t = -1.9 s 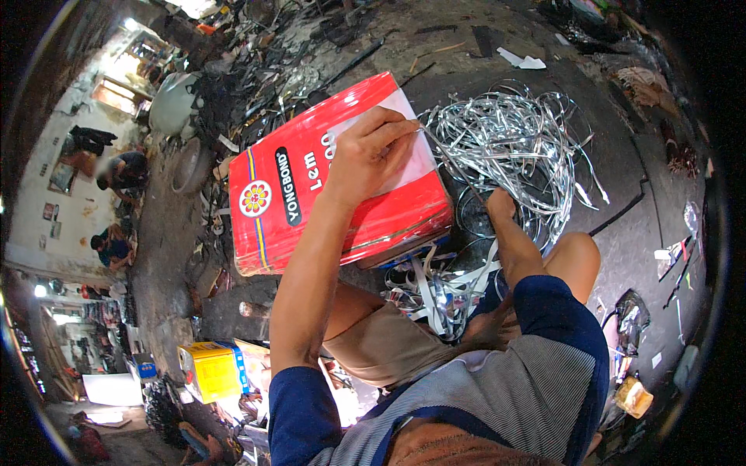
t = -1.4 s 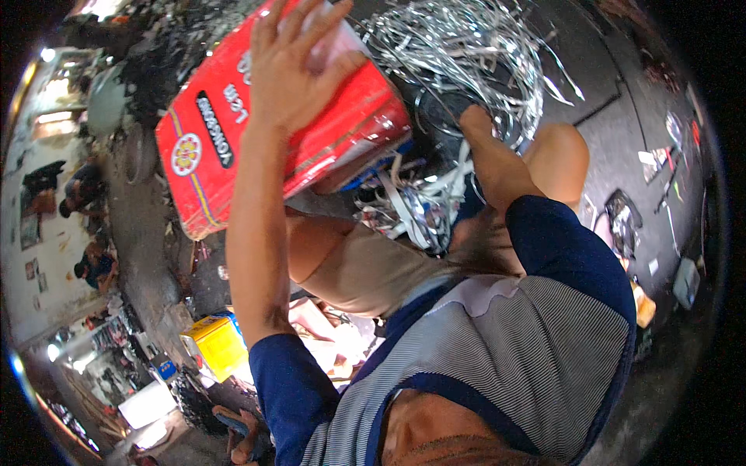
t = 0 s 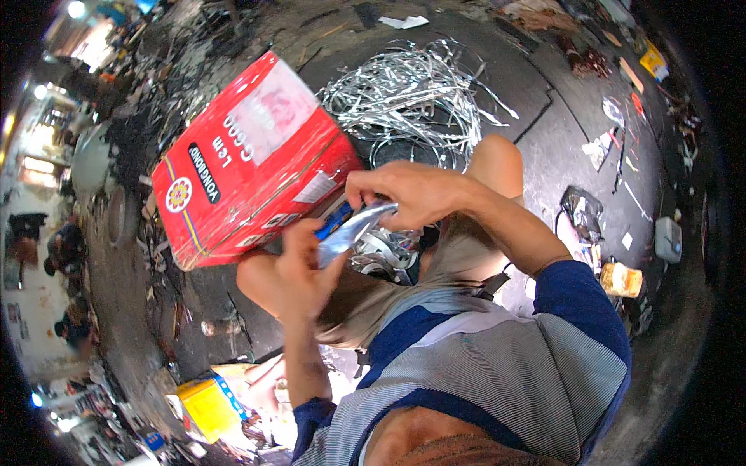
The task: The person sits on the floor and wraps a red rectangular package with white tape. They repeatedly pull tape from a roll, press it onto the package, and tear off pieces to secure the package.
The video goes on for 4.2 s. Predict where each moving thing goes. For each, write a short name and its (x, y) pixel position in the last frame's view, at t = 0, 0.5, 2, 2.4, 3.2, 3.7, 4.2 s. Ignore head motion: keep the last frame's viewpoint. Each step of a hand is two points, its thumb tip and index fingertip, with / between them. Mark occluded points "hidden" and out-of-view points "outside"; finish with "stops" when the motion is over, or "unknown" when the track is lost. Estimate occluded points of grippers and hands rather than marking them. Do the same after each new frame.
white and silver strip: (352, 230) (211, 175) (207, 182) (213, 180) (214, 182) (218, 183) (338, 114)
left hand: (339, 251)/(313, 225) (146, 248)/(144, 246) (299, 110)/(293, 107) (292, 112)/(288, 110) (306, 92)/(304, 92) stops
right hand: (384, 225)/(368, 209) (287, 102)/(292, 103) (308, 102)/(307, 95) (304, 100)/(305, 95) (313, 77)/(322, 92) (295, 56)/(309, 61) (370, 139)/(375, 141)

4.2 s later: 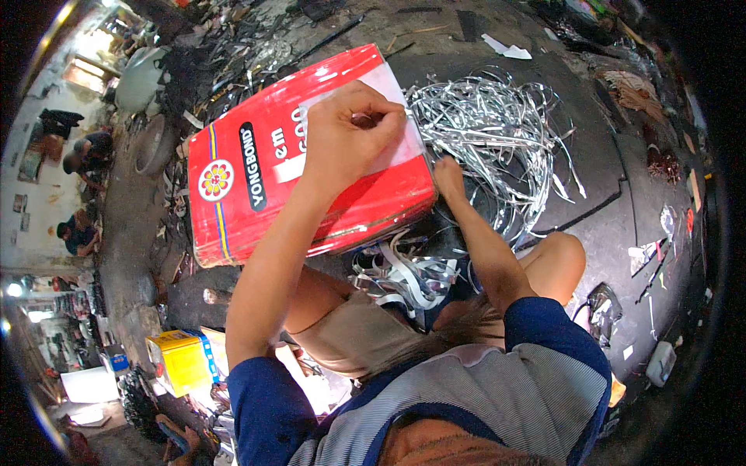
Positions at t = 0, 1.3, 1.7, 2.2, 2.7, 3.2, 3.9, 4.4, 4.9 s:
white and silver strip: (417, 135) (477, 188) hidden hidden hidden hidden hidden hidden hidden
white and silver strip: hidden hidden (397, 259) (440, 296) (449, 282) (333, 280) (243, 199) (278, 167) (250, 175)
left hand: (395, 119)/(396, 116) (402, 153)/(402, 102) (407, 144)/(411, 96) (447, 272)/(458, 238) (446, 300)/(436, 274) (290, 294)/(282, 294) (175, 206)/(176, 211) (257, 138)/(243, 110) (379, 122)/(372, 112)
right hand: (437, 164)/(441, 166) (479, 180)/(479, 185) (403, 279)/(415, 258) (426, 275)/(426, 268) (477, 298)/(462, 263) (426, 267)/(421, 250) (343, 194)/(355, 194) (370, 110)/(367, 101) (395, 120)/(395, 106)

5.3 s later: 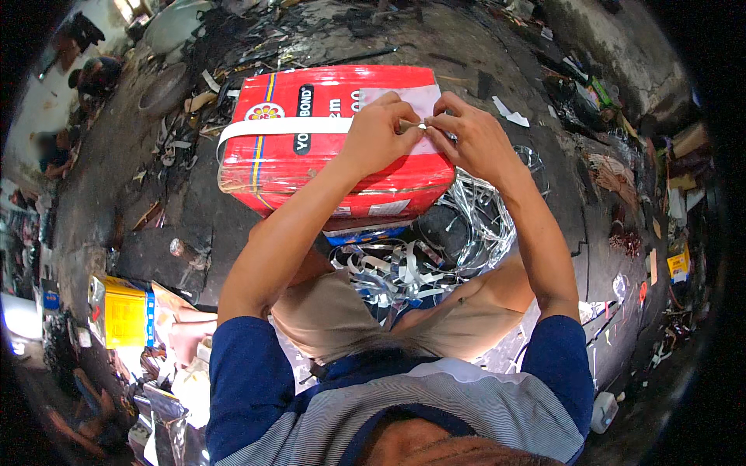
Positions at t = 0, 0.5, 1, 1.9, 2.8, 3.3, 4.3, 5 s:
white and silver strip: (297, 125) (295, 123) (293, 124) (299, 130) (422, 160) (425, 174) hidden hidden
white and silver strip: hidden hidden hidden hidden hidden hidden (414, 268) (395, 273)
left hand: (417, 132)/(413, 123) (415, 127)/(411, 125) (417, 126)/(413, 122) (434, 121)/(435, 118) (430, 119)/(430, 118) (430, 120)/(434, 118) (438, 127)/(455, 114) (372, 260)/(366, 262)
right hand: (434, 136)/(433, 127) (430, 126)/(435, 123) (430, 117)/(444, 123) (444, 83)/(445, 99) (420, 196)/(422, 201) (428, 213)/(431, 215) (414, 228)/(422, 239) (414, 286)/(414, 281)

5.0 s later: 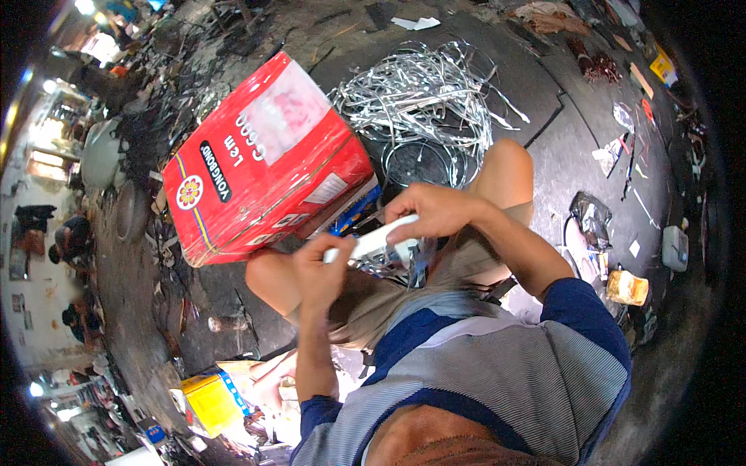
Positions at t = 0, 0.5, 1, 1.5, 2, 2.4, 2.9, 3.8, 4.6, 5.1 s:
white and silver strip: (371, 241) (225, 162) (215, 191) (211, 191) (214, 190) (217, 188) (224, 187) (236, 186) (355, 136) (378, 152)
left hand: (345, 241)/(343, 247) (162, 215)/(152, 207) (305, 111)/(296, 103) (308, 113)/(301, 106) (305, 112)/(301, 109) (303, 109)/(300, 108) (319, 94)/(316, 93) (307, 97)/(308, 92) (305, 101)/(306, 94) (307, 115)/(312, 87)
right hand: (391, 244)/(394, 236) (299, 111)/(308, 105) (308, 102)/(308, 90) (317, 106)/(314, 97) (312, 99)/(317, 92) (312, 96)/(324, 85) (331, 79)/(339, 88) (350, 118)/(351, 122) (398, 161)/(402, 158) (416, 152)/(420, 150)

